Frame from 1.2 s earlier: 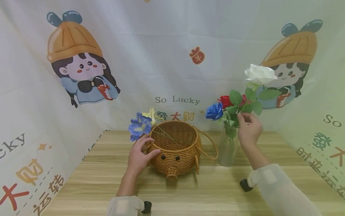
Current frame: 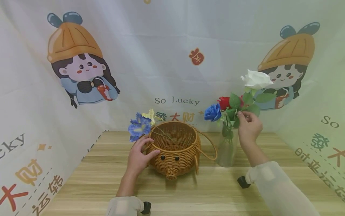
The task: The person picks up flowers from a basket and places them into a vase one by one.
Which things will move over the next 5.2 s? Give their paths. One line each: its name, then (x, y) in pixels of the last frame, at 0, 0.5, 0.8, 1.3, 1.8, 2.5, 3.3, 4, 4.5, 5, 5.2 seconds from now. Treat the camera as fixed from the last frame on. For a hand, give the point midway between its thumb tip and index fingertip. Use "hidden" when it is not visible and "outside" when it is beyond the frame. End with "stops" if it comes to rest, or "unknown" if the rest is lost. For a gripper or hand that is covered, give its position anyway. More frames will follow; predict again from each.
white rose: (257, 80) (251, 85) stops
right hand: (231, 112) (228, 115) (227, 117) (230, 118) (223, 121) (196, 125) (176, 121) (167, 124) (164, 128) (162, 132) (162, 133)

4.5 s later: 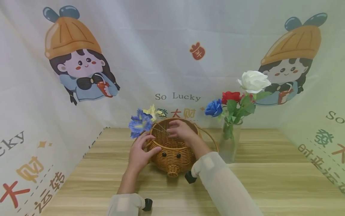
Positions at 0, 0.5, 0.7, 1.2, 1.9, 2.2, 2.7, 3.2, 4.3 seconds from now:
yellow iris: (152, 112) (153, 112) (154, 112) (155, 111) (157, 107) (160, 100) (174, 91) (189, 84) (230, 66)
right hand: (165, 125) (163, 129) (163, 130) (163, 130) (164, 128) (166, 125) (172, 118) (179, 113) (212, 101)

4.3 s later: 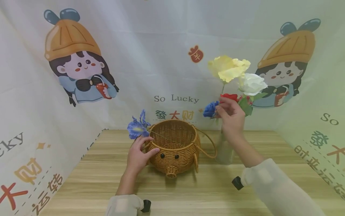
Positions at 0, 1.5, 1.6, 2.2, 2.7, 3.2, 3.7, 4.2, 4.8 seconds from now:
yellow iris: (228, 68) (268, 55) (268, 57) (275, 75) (273, 86) (273, 89) (270, 100) (267, 108) (266, 111)
right hand: (210, 103) (243, 93) (243, 94) (242, 106) (238, 111) (239, 111) (234, 116) (231, 119) (230, 123)

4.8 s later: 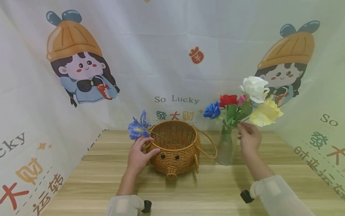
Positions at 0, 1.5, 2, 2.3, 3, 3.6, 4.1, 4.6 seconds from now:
blue-purple iris: (139, 127) (139, 127) (139, 127) (139, 127) (139, 127) (139, 127) (139, 127) (143, 120)
right hand: (230, 123) (192, 127) (177, 119) (169, 117) (156, 123) (154, 129) (153, 138) (153, 134)

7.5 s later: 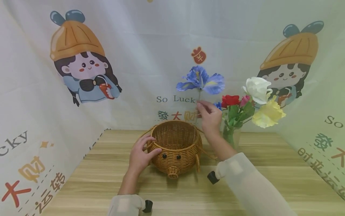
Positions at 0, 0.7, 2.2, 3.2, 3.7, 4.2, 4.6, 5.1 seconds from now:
blue-purple iris: (200, 81) (233, 71) (264, 64) (263, 76) (259, 87) (254, 95) (257, 95) (259, 99)
right hand: (192, 103) (215, 95) (240, 87) (238, 94) (236, 102) (233, 110) (235, 112) (235, 115)

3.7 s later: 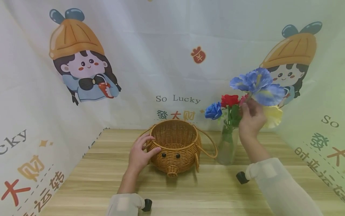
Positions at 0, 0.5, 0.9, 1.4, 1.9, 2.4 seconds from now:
blue-purple iris: (258, 87) (253, 95) (256, 95) (258, 99) (253, 100) (248, 100)
right hand: (235, 102) (232, 110) (234, 111) (234, 115) (232, 115) (233, 122)

